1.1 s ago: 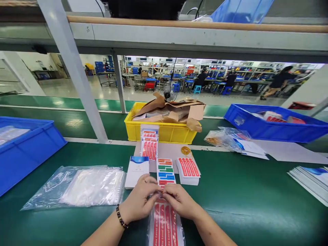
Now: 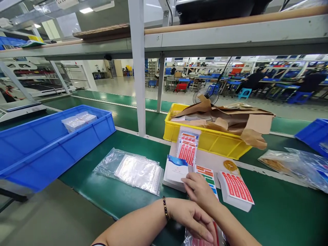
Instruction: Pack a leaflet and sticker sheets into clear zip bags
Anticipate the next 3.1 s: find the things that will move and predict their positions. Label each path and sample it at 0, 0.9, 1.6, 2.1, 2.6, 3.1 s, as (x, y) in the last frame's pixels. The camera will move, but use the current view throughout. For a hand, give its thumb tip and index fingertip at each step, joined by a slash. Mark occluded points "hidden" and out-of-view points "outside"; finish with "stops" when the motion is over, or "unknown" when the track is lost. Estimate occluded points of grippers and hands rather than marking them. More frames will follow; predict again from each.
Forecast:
clear zip bag: (201, 237) outside stops
white and blue leaflet: (176, 171) (217, 229) (212, 223) (195, 212) stops
multicoloured sticker sheet: (207, 179) (206, 182) (217, 173) (212, 213) stops
left hand: (209, 241)/(214, 245) (216, 237)/(224, 232) (212, 212)/(214, 214) (199, 185)/(210, 198) (206, 195)/(212, 199) (206, 195)/(211, 198)
right hand: (187, 182)/(182, 180) (211, 178)/(210, 170) (232, 168)/(235, 172) (220, 191)/(222, 196) (238, 186)/(241, 192) (230, 189)/(239, 191)

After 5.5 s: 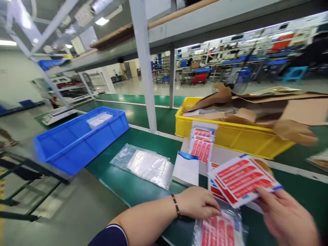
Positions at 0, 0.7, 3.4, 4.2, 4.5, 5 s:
clear zip bag: (219, 229) (222, 244) (214, 217) outside stops
red sticker sheet: hidden (237, 192) (216, 219) outside stops
clear zip bag: hidden hidden hidden (157, 170) (156, 170) (218, 182)
left hand: (225, 216)/(226, 220) (217, 205)/(218, 204) (218, 199)/(217, 192) (165, 179)/(161, 177) (161, 169)/(160, 171) (223, 205)/(217, 211)

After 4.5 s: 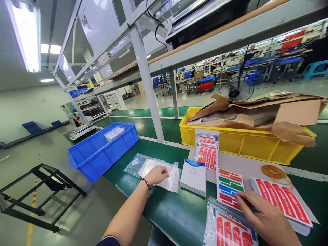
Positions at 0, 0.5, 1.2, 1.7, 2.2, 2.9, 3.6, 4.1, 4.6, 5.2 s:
clear zip bag: (164, 176) (222, 184) (241, 240) (242, 245) (239, 239) (227, 229) (203, 218) (217, 219) stops
white and blue leaflet: hidden (193, 177) (193, 177) (193, 177) (193, 177) (193, 177) (193, 176) (218, 196) (234, 217) (233, 216)
multicoloured sticker sheet: (231, 189) (231, 189) (231, 189) (231, 189) (231, 189) (231, 189) (231, 189) (231, 189) (230, 182) (230, 170)
left hand: (168, 175)/(168, 177) (225, 205)/(222, 212) (230, 206)/(226, 216) (228, 207)/(222, 216) (225, 203)/(216, 209) (220, 205)/(219, 208) (220, 232)/(228, 245) (212, 189)/(230, 193) (228, 219)/(237, 212) (225, 204)/(233, 206)
right hand: (235, 199)/(235, 198) (230, 203)/(220, 192) (233, 216)/(233, 218) (230, 213)/(235, 221) (231, 203)/(229, 198) (242, 217)/(259, 231) (201, 187)/(197, 185) (240, 201)/(231, 197) (240, 180)/(241, 179) (249, 168)/(254, 173)

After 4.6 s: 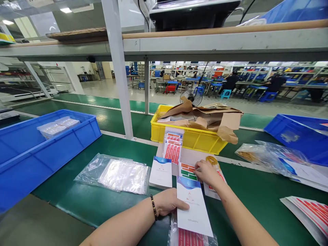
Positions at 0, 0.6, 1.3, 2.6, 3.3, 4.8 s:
clear zip bag: (194, 234) (194, 234) (194, 234) (194, 234) (194, 234) (181, 213)
white and blue leaflet: (193, 206) (191, 203) (177, 203) (173, 189) (186, 174) hidden
multicoloured sticker sheet: (188, 172) (190, 163) (189, 204) (180, 206) (187, 214) hidden
red sticker sheet: (216, 180) (216, 180) (216, 180) (187, 187) (186, 193) (196, 188)
left hand: (192, 212)/(197, 201) (188, 196)/(193, 195) (185, 186)/(193, 191) (178, 176)/(188, 182) (184, 185)/(190, 187) (189, 198)/(190, 195)
right hand: (195, 170)/(195, 169) (204, 161)/(205, 164) (196, 182)/(200, 188) (190, 203)/(185, 201) (201, 191)/(198, 192) unknown

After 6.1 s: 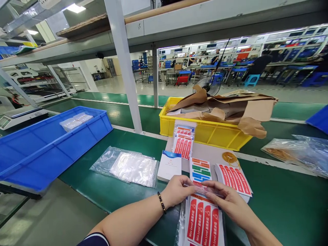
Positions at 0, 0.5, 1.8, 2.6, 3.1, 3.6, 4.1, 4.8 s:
clear zip bag: (201, 220) (200, 219) (202, 230) (205, 235) (205, 237) (205, 237) (205, 237) hidden
red sticker sheet: (203, 223) (200, 222) (203, 229) (209, 236) (205, 237) (205, 237) (205, 237) hidden
clear zip bag: hidden hidden hidden hidden (136, 169) (138, 171) (199, 217) (202, 223)
left hand: (197, 189)/(195, 190) (196, 188)/(196, 190) (192, 185)/(196, 182) outside (172, 183)/(171, 184) (148, 168)/(147, 172) (202, 192)/(196, 198) (197, 194)/(192, 203)
right hand: (206, 191)/(200, 185) (204, 190)/(208, 197) (200, 192)/(202, 196) (208, 183)/(207, 187) (212, 180)/(213, 182) (209, 183)/(209, 186) (202, 195)/(193, 180) (200, 195)/(204, 207)

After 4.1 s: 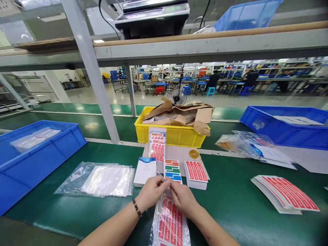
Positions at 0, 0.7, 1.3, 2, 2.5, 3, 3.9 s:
clear zip bag: (164, 205) (166, 209) (163, 207) (155, 212) (144, 218) stops
white and blue leaflet: (146, 170) (146, 170) (146, 170) (146, 170) (162, 176) (172, 205) (170, 199)
multicoloured sticker sheet: (173, 171) (173, 171) (173, 171) (173, 171) (173, 171) (172, 167) (185, 161)
left hand: (168, 184)/(165, 191) (167, 188)/(163, 197) (160, 178)/(160, 183) (167, 225)/(165, 227) (154, 174)/(168, 190) (165, 194)/(168, 200) (163, 182)/(171, 188)
right hand: (171, 188)/(164, 177) (169, 188)/(172, 197) (169, 189)/(163, 188) (157, 181)/(153, 178) (167, 173)/(163, 169) (178, 163)/(176, 159) (195, 160)/(197, 166)

